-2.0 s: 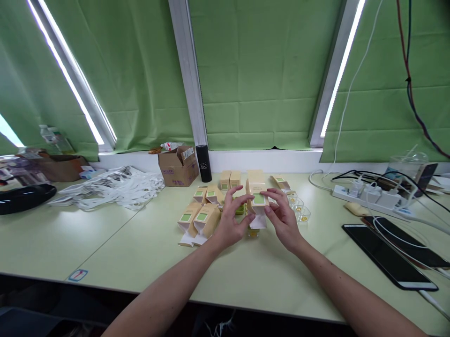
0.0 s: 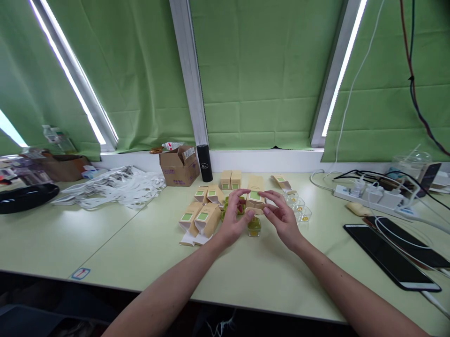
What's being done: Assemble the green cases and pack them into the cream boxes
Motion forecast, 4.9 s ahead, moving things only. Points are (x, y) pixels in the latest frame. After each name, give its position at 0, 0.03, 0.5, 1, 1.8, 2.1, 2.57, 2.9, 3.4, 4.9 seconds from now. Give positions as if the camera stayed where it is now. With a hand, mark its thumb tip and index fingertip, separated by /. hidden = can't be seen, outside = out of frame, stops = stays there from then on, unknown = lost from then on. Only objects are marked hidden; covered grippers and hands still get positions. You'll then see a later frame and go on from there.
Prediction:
cream box with green label: (255, 198) (255, 198) (253, 198) (253, 198) (253, 198) (253, 194) (244, 187) (238, 189) (245, 202) (249, 227)
green case with clear cover: (254, 227) (254, 227) (254, 227) (254, 227) (254, 227) (254, 227) (254, 227) (254, 227) (263, 222) (267, 201)
left hand: (254, 211)/(249, 194) (254, 210)/(249, 194) (252, 207)/(247, 195) (252, 206)/(246, 196) (252, 207)/(247, 199) (252, 208)/(248, 194) (246, 202)/(242, 189) (242, 198)/(231, 187) (242, 213)/(243, 199) (246, 215)/(245, 203)
right hand: (266, 207)/(260, 195) (265, 208)/(260, 195) (262, 212)/(258, 198) (259, 213)/(257, 198) (262, 208)/(257, 199) (260, 209)/(256, 197) (257, 223)/(252, 199) (258, 221)/(251, 215) (266, 227)/(261, 217) (268, 204)/(268, 197)

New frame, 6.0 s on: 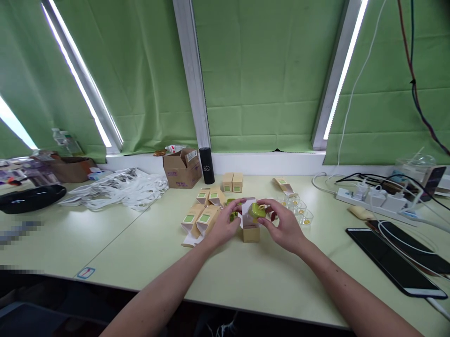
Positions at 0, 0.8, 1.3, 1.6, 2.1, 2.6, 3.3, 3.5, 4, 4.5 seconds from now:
green case with clear cover: (258, 212) (251, 222) (250, 225) (251, 226) (252, 225) (252, 225) (252, 225) (252, 225) hidden hidden
left hand: (239, 221)/(247, 201) (244, 218)/(247, 201) (245, 218)/(248, 201) (246, 218)/(248, 201) (246, 218)/(247, 201) (245, 218)/(247, 202) (247, 223)/(245, 205) (247, 223)/(245, 206) (247, 223)/(242, 206) (246, 223)/(247, 217)
right hand: (260, 217)/(258, 205) (257, 221)/(253, 222) (255, 219)/(251, 225) (254, 220)/(250, 225) (258, 212)/(255, 213) (262, 209)/(263, 206) (258, 215)/(260, 207) (256, 218)/(258, 208) (254, 220)/(256, 209) (255, 220)/(255, 210)

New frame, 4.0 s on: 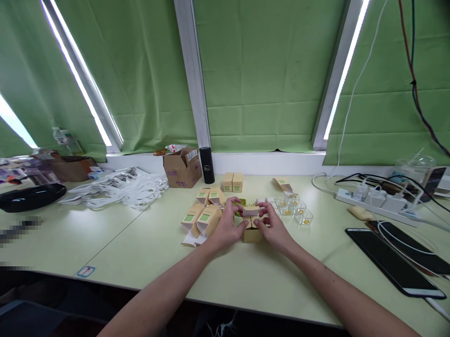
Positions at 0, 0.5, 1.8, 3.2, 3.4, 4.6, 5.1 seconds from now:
left hand: (247, 222)/(242, 205) (246, 222)/(247, 217) (242, 228)/(245, 226) (242, 225)/(246, 225) (237, 220)/(246, 217) (236, 223)/(240, 225) (238, 222)/(241, 224)
right hand: (254, 219)/(256, 208) (256, 220)/(256, 210) (260, 227)/(259, 228) (264, 233)/(258, 230) (264, 233)/(256, 221) (270, 220)/(264, 209) (272, 222)/(266, 213)

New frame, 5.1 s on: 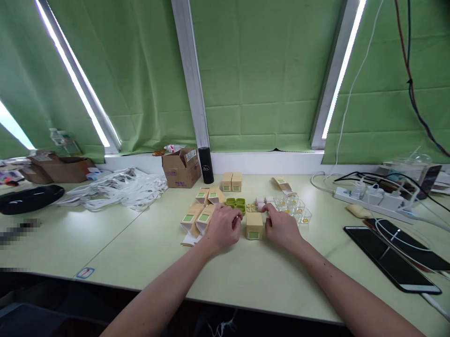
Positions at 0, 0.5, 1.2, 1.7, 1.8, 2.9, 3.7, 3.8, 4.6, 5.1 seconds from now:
cream box with green label: (254, 227) (256, 225) (252, 184) (249, 185) (249, 185) (247, 182) stops
left hand: (237, 222)/(240, 223) (255, 233)/(258, 209) (247, 189)/(255, 175) (248, 190)/(252, 181) (248, 190)/(252, 181) (258, 198)/(257, 188) (261, 188)/(256, 183) (261, 187)/(255, 181) (239, 185)/(244, 189) (226, 211)/(227, 213)
right hand: (271, 221)/(265, 213) (270, 230)/(265, 224) (269, 229)/(263, 221) (269, 229)/(263, 221) (269, 229)/(263, 221) (267, 229)/(263, 222) (267, 229)/(262, 221) (267, 228)/(262, 220) (265, 229)/(262, 223) (262, 229)/(261, 225)

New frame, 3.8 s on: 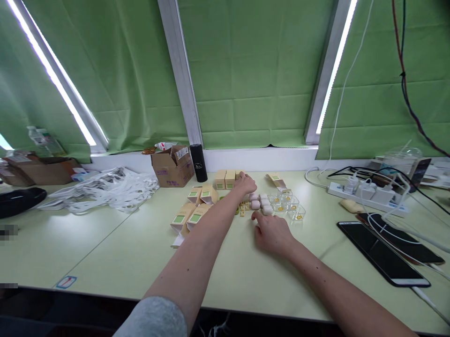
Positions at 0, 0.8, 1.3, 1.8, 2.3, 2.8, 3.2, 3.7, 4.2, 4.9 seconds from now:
green square case shell: (221, 219) (221, 219) (221, 219) (222, 219) (240, 218) (243, 212) (248, 206) (247, 201) (251, 205) (238, 199)
left hand: (255, 185)/(249, 179) (230, 184)/(236, 188) (217, 211)/(218, 214) (214, 224)/(213, 227) (228, 228)/(230, 231) (236, 220)/(241, 221) (236, 212)/(247, 205) (245, 199)/(241, 198) (246, 208)/(243, 194) (243, 210)/(237, 192)
right hand: (260, 228)/(255, 220) (257, 229)/(255, 223) (255, 229)/(254, 225) (255, 228)/(254, 226) (247, 225)/(246, 211) (247, 219)/(247, 207) (251, 212)/(253, 201) (248, 214)/(254, 199) (251, 213)/(255, 201) (252, 213)/(248, 207)

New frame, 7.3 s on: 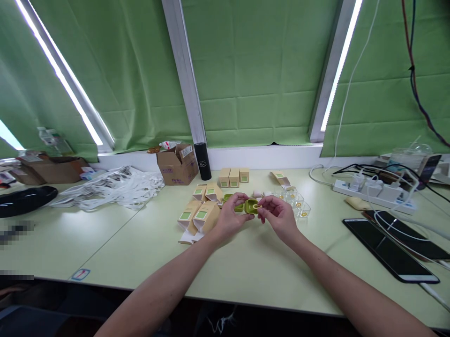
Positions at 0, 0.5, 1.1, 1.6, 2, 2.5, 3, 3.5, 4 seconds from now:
small yellow plastic insert: (257, 206) (255, 208) (254, 209) (252, 206) (251, 204) stops
left hand: (255, 217)/(248, 200) (254, 218)/(251, 201) (257, 219)/(252, 203) (259, 222)/(255, 204) (252, 214)/(249, 199) (255, 214)/(250, 195) (249, 207)/(249, 210) stops
right hand: (257, 208)/(260, 207) (261, 210)/(253, 207) (261, 208)/(256, 210) (259, 210)/(256, 214) (261, 212)/(255, 204) (260, 212)/(255, 198) stops

